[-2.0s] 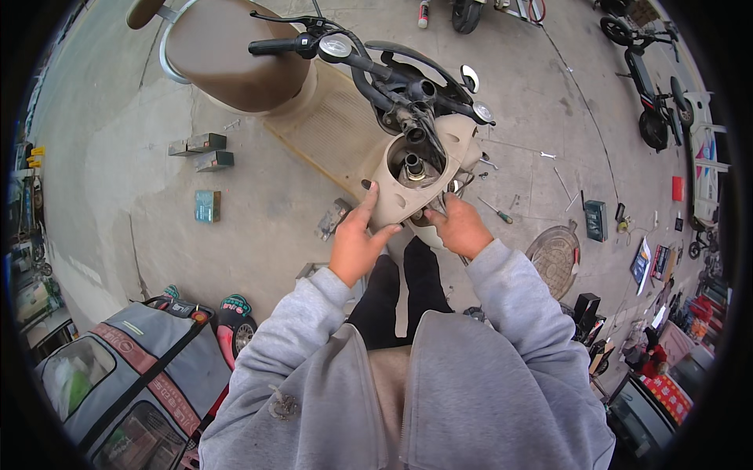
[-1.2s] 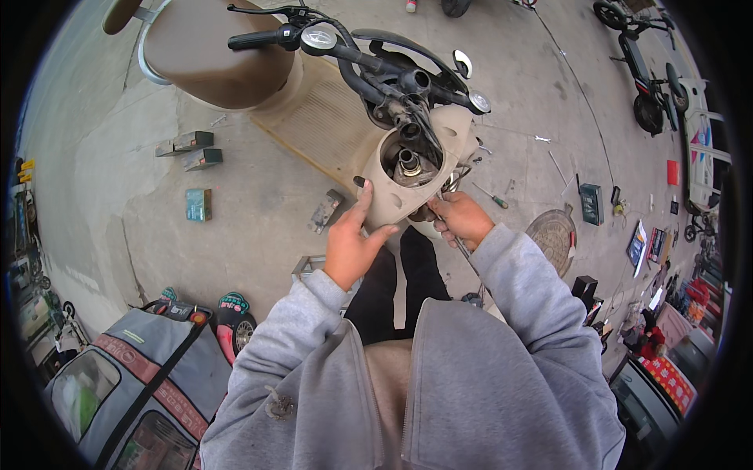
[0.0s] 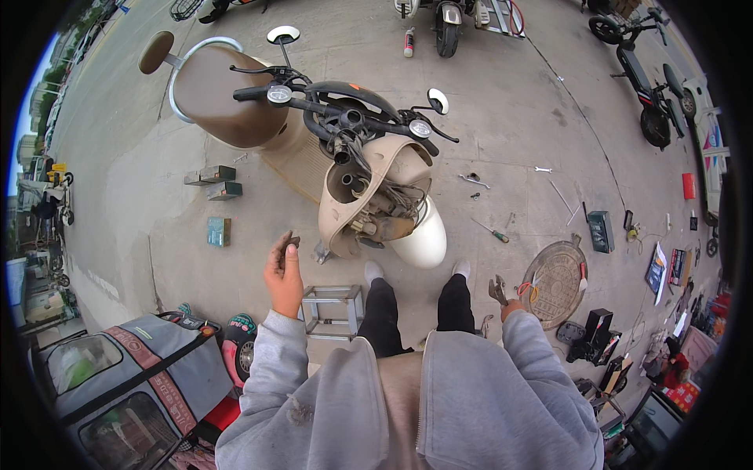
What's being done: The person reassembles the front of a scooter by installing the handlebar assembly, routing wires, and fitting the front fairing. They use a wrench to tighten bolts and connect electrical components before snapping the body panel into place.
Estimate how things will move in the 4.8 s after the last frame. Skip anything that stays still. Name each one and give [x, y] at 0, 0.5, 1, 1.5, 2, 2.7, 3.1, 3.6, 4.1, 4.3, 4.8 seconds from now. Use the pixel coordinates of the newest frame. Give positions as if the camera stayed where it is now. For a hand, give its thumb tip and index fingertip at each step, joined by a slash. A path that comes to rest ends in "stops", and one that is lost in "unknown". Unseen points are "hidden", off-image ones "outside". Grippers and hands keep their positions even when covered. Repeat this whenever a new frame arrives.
adjustable wrench: [499, 291] hidden hidden hidden [459, 164] [486, 198] [496, 203] [490, 207] [496, 206] [504, 210] [522, 223]
black steering collar: [353, 119] [353, 119] [353, 119] [353, 119] [355, 122] [346, 185] [356, 184] [353, 184] stops
left hand: [292, 248]/[290, 234] [310, 244]/[304, 231] [272, 129]/[277, 130] [293, 110]/[302, 107] [365, 137]/[350, 114] [355, 196]/[341, 180] [363, 202]/[351, 191] [355, 194]/[345, 186] [385, 226]/[359, 204] [374, 208]/[349, 191] [353, 187]/[335, 186]
right hand: [502, 307]/[506, 307] [543, 287]/[547, 285] [538, 308]/[542, 306] [522, 241]/[527, 242] [463, 168]/[461, 164] [487, 196]/[482, 197] [497, 201]/[492, 201] [490, 204]/[485, 206] [497, 205]/[492, 206] [504, 207]/[499, 208] [520, 224]/[515, 225]

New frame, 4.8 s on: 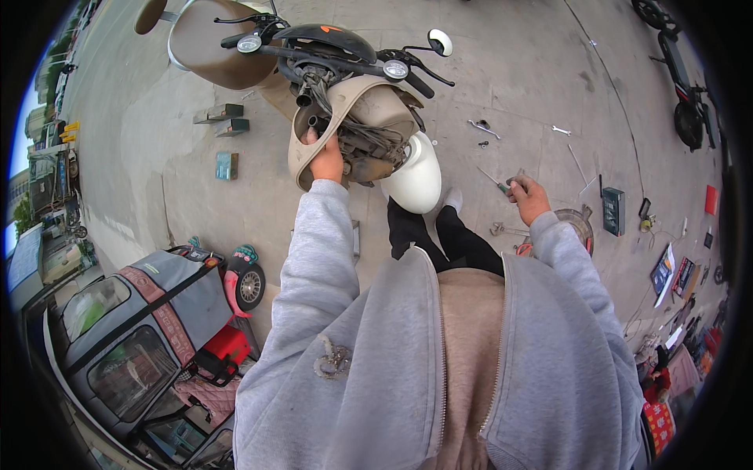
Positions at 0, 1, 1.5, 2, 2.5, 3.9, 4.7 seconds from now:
black handlebar assembly: [324, 49] [324, 49] [324, 49] [324, 49] [324, 49] [267, 55] [265, 108]
adjustable wrench: [515, 182] [507, 189] [500, 187] [494, 177] [447, 117] [360, 45] hidden
beige front fairing: [347, 117] [345, 116] [345, 117] [349, 125] [345, 129] [342, 143] [342, 143]
left hand: [333, 127]/[317, 126] [338, 131]/[319, 121] [336, 130]/[320, 123] [350, 127]/[326, 124] [357, 154]/[330, 140] [202, 36]/[212, 36] [184, 151]/[166, 129]
right hand: [512, 183]/[508, 183] [504, 187]/[504, 189] [497, 187]/[496, 189] [491, 175]/[489, 179] [451, 118]/[449, 124] outside/[311, 20] [264, 23]/[264, 17]

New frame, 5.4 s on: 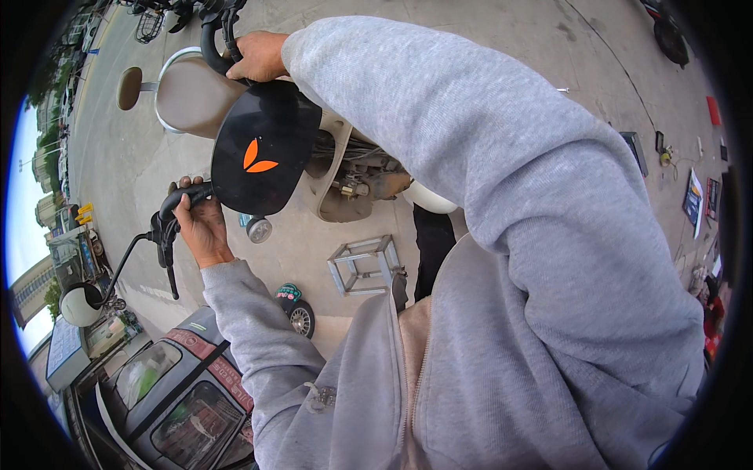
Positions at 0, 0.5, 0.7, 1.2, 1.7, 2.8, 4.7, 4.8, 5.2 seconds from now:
black handlebar assembly: [265, 147] [297, 171] [296, 167] [288, 178] stops
dark clamp bolt: [483, 105] [483, 105] [483, 105] [483, 105] [483, 105] [481, 107] [356, 107] [362, 103] [359, 111]
left hand: [184, 197]/[174, 182] [216, 222]/[208, 205] [209, 217]/[204, 197] [317, 244]/[316, 234] [360, 194]/[336, 184] [321, 218]/[298, 215] [358, 170]/[346, 163] [357, 177]/[347, 170] [329, 153]/[309, 146]
right hand: [228, 79]/[233, 62] [256, 106]/[250, 82] [273, 94]/[275, 74] [570, 195]/[566, 194] [515, 160]/[511, 161] [483, 109]/[484, 111] [353, 112]/[343, 104] [361, 106]/[353, 98] [363, 113]/[353, 105]

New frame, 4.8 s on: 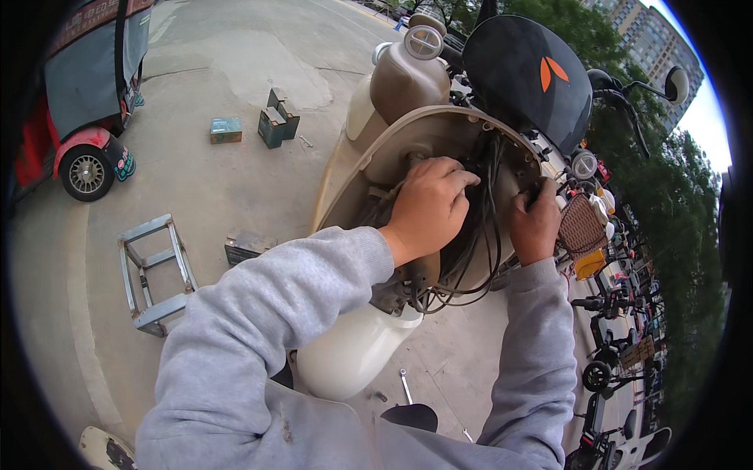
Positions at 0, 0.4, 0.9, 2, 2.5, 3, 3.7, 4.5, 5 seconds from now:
left hand: [459, 191]/[471, 175] [473, 158]/[461, 142] [483, 150]/[456, 126] [469, 120]/[455, 112] [464, 124]/[445, 115] [471, 129]/[443, 123] [463, 131]/[441, 122] [475, 134]/[454, 129] [473, 133]/[452, 128]
right hand: [526, 191]/[534, 180] [522, 194]/[521, 185] [501, 178]/[509, 169] [496, 171]/[498, 170] [494, 161]/[496, 162] [572, 128]/[556, 123] [543, 57]/[529, 65] [501, 176]/[503, 168] [487, 157]/[485, 156]

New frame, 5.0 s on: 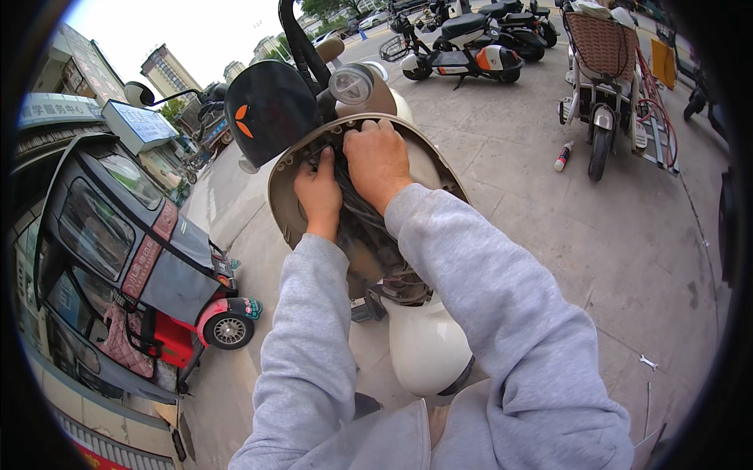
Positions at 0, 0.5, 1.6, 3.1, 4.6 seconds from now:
black handlebar assembly: [273, 110] [273, 110] [273, 110] [273, 110] [309, 84]
left hand: [326, 148]/[326, 154] [329, 148]/[328, 155] [317, 157]/[329, 157] [220, 172]/[232, 167] [187, 102]/[208, 90]
right hand: [351, 148]/[356, 144] [351, 147]/[354, 148] [349, 149]/[355, 148] [343, 158]/[366, 150] [366, 147]/[367, 130]

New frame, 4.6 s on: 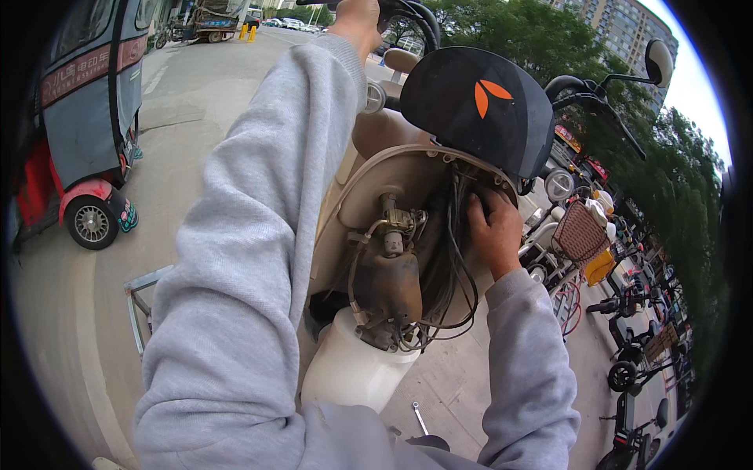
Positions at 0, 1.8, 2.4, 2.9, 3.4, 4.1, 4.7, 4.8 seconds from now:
black handlebar assembly: [476, 108] hidden [494, 122] [494, 122] [494, 122] [506, 119] stops
front wheel with white fender: [353, 370] [350, 378] [378, 385] [386, 389] [365, 375] stops
left hand: outside [314, 405]/[320, 409] [365, 419]/[366, 424] [364, 423]/[366, 429] [259, 248]/[267, 237] [453, 62]/[445, 61] [475, 36]/[473, 59] [475, 32]/[481, 58]
right hand: [474, 199]/[479, 186] [483, 184]/[486, 169] [491, 184]/[490, 178] [495, 192]/[493, 186] [490, 195]/[487, 187] [485, 191]/[482, 182] [488, 194]/[485, 186] [489, 195]/[485, 188]

